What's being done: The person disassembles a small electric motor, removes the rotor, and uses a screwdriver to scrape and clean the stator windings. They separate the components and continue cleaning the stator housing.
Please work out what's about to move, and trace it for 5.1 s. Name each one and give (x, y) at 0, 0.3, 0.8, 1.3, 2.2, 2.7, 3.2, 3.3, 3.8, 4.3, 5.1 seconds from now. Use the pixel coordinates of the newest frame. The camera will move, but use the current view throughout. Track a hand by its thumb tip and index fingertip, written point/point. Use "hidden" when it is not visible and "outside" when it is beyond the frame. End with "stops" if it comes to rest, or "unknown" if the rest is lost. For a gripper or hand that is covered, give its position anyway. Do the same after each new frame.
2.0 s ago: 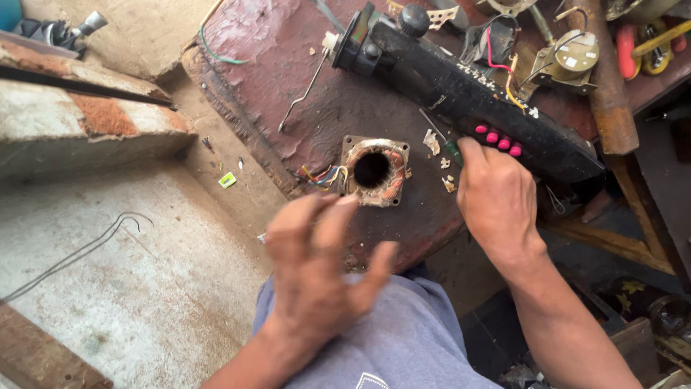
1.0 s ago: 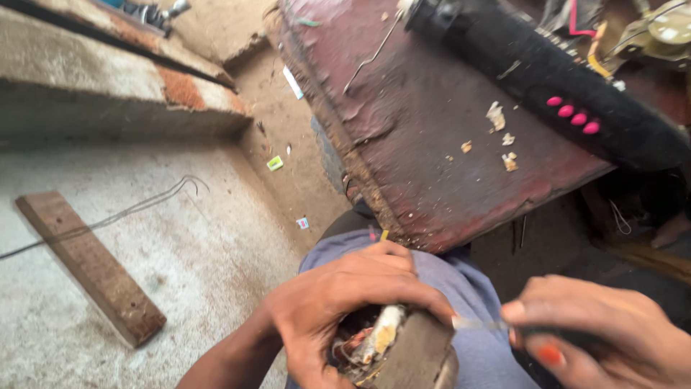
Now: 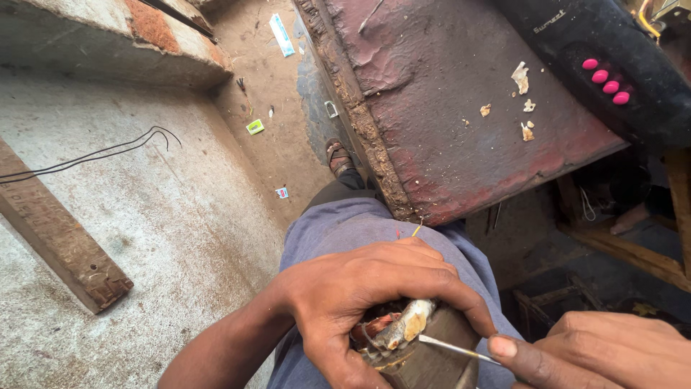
square motor stator with copper windings: (419, 346) (418, 345) (417, 346) (407, 346) (443, 385) (439, 379) (430, 374) (436, 378) (439, 376) (437, 373) (423, 367)
green-handled screwdriver: (473, 354) (465, 349) (455, 342) (447, 336) (589, 367) (584, 382) outside (591, 377) outside (627, 298) (561, 116)
small whitish insulation scrap: (413, 326) (414, 325) (412, 327) (401, 321) hidden hidden hidden hidden (457, 332) (485, 332) (538, 146)
left hand: (375, 388)/(450, 322) (382, 387)/(450, 318) outside/(445, 314) outside/(444, 312) (439, 386)/(446, 325) (439, 375)/(441, 329) (427, 365)/(449, 314) (430, 368)/(450, 316) (431, 367)/(450, 317) (416, 382)/(474, 315) (417, 384)/(480, 298)
right hand: outside/(491, 341) (511, 376)/(479, 353) (496, 375)/(474, 330) (469, 356)/(465, 317) (516, 384)/(588, 370) (458, 362)/(528, 385) (469, 354)/outside (474, 362)/outside (471, 346)/outside (515, 321)/(602, 340) (543, 129)/(543, 126)

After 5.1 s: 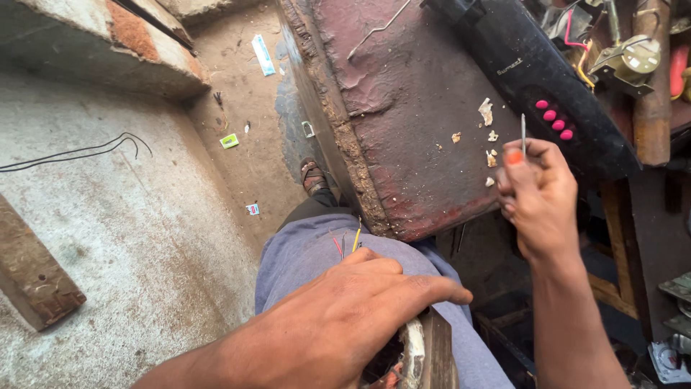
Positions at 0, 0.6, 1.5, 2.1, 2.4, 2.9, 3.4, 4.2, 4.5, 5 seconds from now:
square motor stator with copper windings: (416, 351) (441, 349) (417, 153) (446, 123) (470, 132) (451, 130) stops
green-handled screwdriver: (524, 149) (548, 172) (536, 164) stops
left hand: (409, 370)/(464, 292) outside/(449, 296) (388, 112)/(401, 115) (431, 56)/(399, 97) (341, 35)/(352, 61) (350, 169)/(354, 153) (357, 182)/(344, 162) (373, 197)/(368, 190) (358, 163)/(355, 136) (152, 109)/(46, 111)
right hand: (509, 159)/(509, 157) (530, 178)/(535, 157) (433, 211)/(470, 144) (429, 158)/(451, 81) (448, 176)/(467, 83) (378, 208)/(395, 196) (391, 197)/(403, 181) (386, 196)/(384, 188) (389, 188)/(384, 183) (421, 143)/(424, 138)

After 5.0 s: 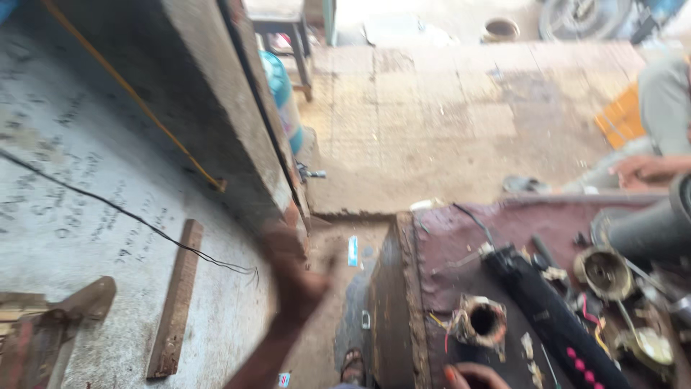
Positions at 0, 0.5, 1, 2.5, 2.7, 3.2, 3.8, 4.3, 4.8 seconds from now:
black twin test lead wire: (151, 228) hidden hidden (260, 312) (261, 313) (259, 312) (205, 273) (246, 310) (247, 308)
left hand: (337, 249)/(301, 234) (295, 227)/(274, 224) (349, 247)/(341, 252) (389, 337)/(391, 338) (393, 334)/(396, 335) (395, 333)/(397, 334) (384, 314)/(387, 316) (393, 343)/(394, 342) (397, 351)/(400, 349)
right hand: (468, 335)/(470, 333) outside outside (439, 383)/(439, 369) (439, 382)/(439, 369) (438, 382)/(439, 369) (419, 337)/(421, 325) (427, 378)/(428, 366) (432, 384)/(434, 371)

